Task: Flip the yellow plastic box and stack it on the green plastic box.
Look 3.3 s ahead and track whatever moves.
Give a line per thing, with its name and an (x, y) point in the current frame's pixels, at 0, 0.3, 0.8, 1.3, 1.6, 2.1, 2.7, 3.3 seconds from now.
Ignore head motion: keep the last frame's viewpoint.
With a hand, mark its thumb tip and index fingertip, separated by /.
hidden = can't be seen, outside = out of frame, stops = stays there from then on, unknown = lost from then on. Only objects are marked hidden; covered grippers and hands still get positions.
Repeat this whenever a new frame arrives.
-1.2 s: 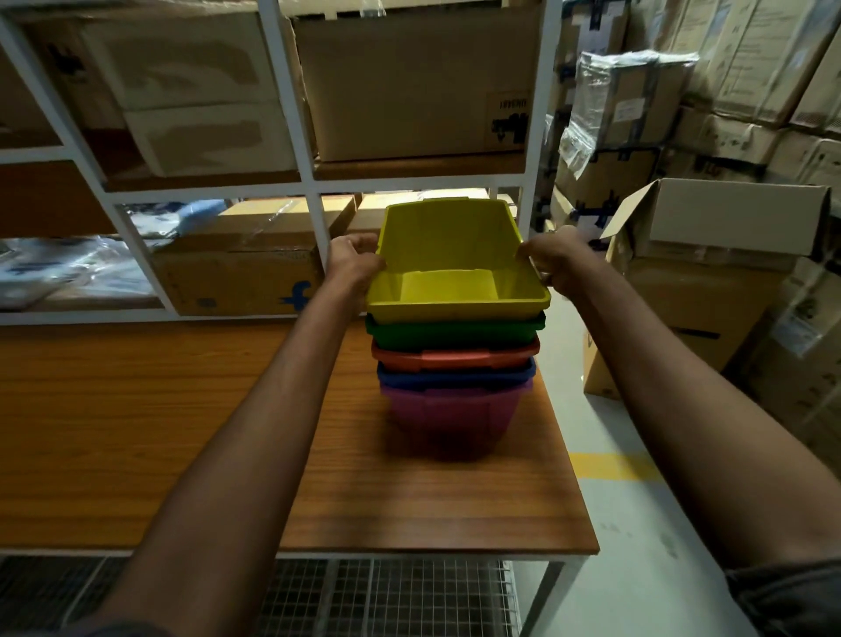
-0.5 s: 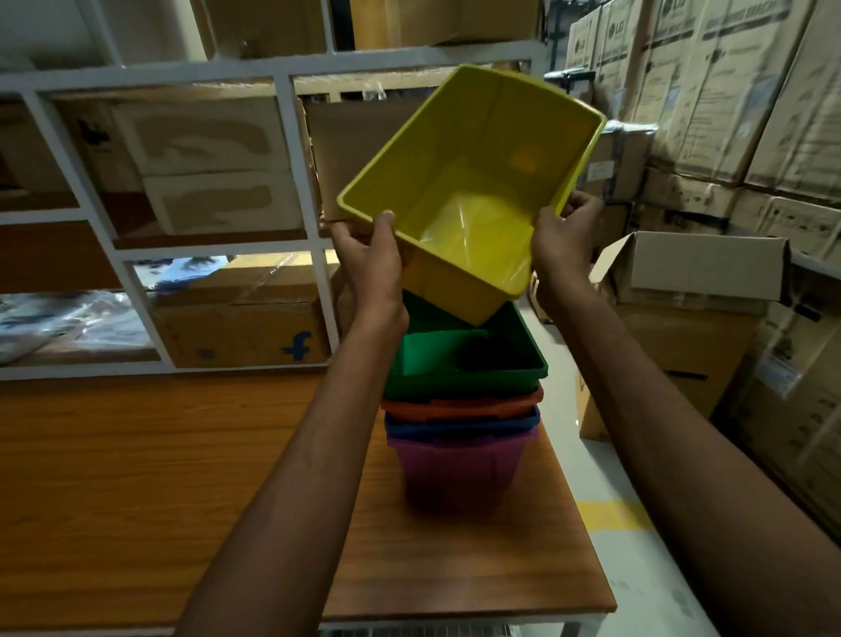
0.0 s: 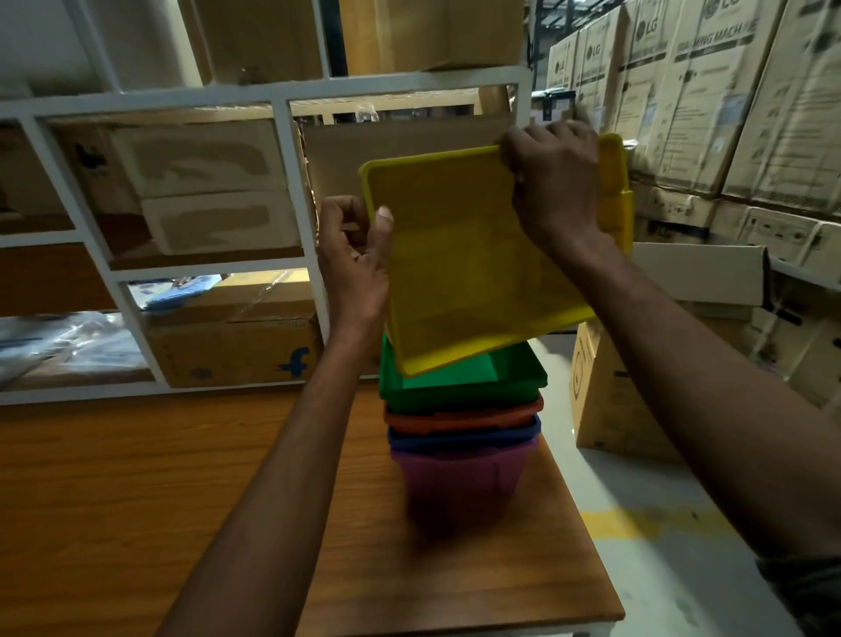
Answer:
yellow plastic box: (489, 252) (489, 196) (442, 156) (446, 247) (449, 294) (457, 295) (457, 320) (456, 322)
left hand: (382, 208)/(371, 217) (332, 225)/(305, 232) (369, 229)/(347, 193) (370, 253)/(371, 238) (377, 284)/(381, 279) (391, 281)/(394, 277) (389, 319)/(385, 315) (391, 318)/(383, 317)
right hand: (518, 153)/(502, 137) (584, 131)/(558, 117) (539, 188)/(537, 153) (522, 233)/(513, 223) (520, 267)/(512, 260) (518, 265)/(514, 263) (514, 306)/(515, 301) (516, 312)/(517, 301)

